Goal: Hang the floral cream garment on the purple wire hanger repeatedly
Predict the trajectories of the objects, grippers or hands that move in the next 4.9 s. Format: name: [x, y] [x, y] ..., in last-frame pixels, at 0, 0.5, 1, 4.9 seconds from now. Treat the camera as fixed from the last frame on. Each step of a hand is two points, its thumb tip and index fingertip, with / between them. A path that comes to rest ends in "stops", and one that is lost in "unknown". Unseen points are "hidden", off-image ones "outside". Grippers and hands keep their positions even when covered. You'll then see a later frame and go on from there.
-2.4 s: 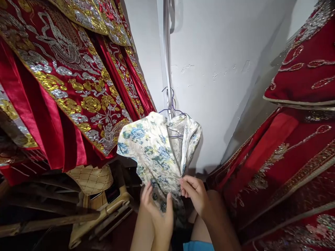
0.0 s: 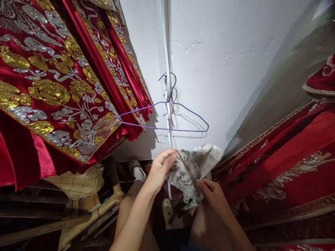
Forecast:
floral cream garment: [189, 171] [172, 174] [189, 214] hidden
left hand: [177, 155]/[179, 159] [201, 215]/[218, 216] [173, 208]/[159, 213] unknown

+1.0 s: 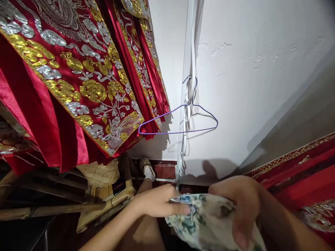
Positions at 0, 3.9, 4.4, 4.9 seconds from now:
floral cream garment: [209, 222] hidden [175, 161] [176, 160]
purple wire hanger: [182, 119] hidden [192, 114] [192, 114]
right hand: [195, 175]/[196, 178] outside/[192, 214] [197, 200]/[191, 188] [195, 196]/[191, 184]

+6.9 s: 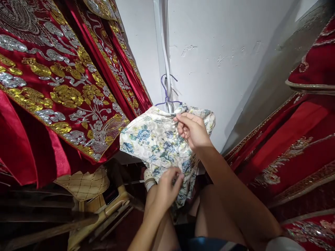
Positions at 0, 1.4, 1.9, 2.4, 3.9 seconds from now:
floral cream garment: [166, 146] [177, 146] [202, 182] [204, 216] [169, 144]
purple wire hanger: [167, 105] [167, 105] [167, 105] [167, 105] [167, 94]
left hand: [183, 175]/[184, 177] [146, 157]/[146, 158] [189, 187]/[196, 190] [187, 209]/[195, 196] [139, 119]/[145, 116]
right hand: [176, 113]/[175, 120] [181, 156]/[187, 164] [212, 180]/[205, 188] [197, 181]/[192, 180] [200, 127]/[200, 111]

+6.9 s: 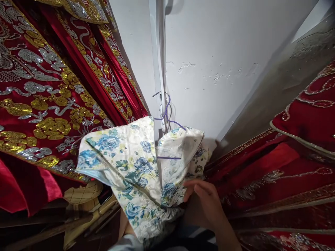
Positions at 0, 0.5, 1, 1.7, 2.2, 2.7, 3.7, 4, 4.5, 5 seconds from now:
floral cream garment: hidden [147, 162] [158, 159] [161, 164] [163, 165] [170, 162] [176, 181] [193, 215] [175, 219] [157, 186]
right hand: [194, 185]/[183, 186] [161, 183]/[166, 192] [167, 191]/[173, 204] [163, 197]/[168, 207] [172, 135]/[171, 143] [173, 146]/[173, 153] [182, 192]/[187, 201] unknown

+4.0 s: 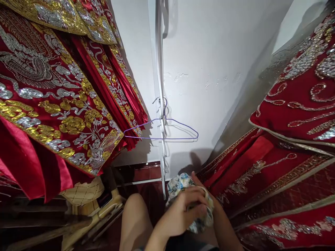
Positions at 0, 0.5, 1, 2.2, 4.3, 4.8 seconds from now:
floral cream garment: [188, 199] [173, 204] [157, 180] [172, 169] hidden [151, 179]
purple wire hanger: [162, 130] [162, 130] [162, 130] [176, 131] hidden hidden
left hand: [208, 206]/[210, 212] [168, 184]/[171, 174] unknown

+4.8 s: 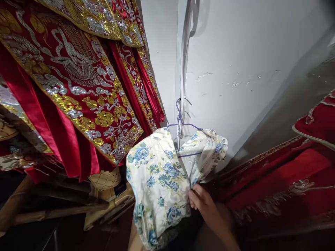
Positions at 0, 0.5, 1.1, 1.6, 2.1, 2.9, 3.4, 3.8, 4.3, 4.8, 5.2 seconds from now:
floral cream garment: [166, 178] [167, 167] [185, 162] [181, 163] [179, 166] [182, 157] [190, 179] [190, 203] [173, 187] [165, 173] [181, 173]
purple wire hanger: hidden [174, 134] [174, 134] [174, 134] [174, 134] [174, 134] [174, 134] [174, 134] [174, 134] [174, 134] [192, 139]
right hand: [190, 191]/[192, 200] [180, 190]/[179, 195] [185, 200]/[182, 207] [188, 151]/[186, 154] [190, 145]/[185, 149] [180, 168]/[178, 175] [201, 191]/[204, 201] [197, 170]/[183, 177] [191, 156]/[192, 156] [189, 147]/[188, 148] [203, 157]/[200, 149]

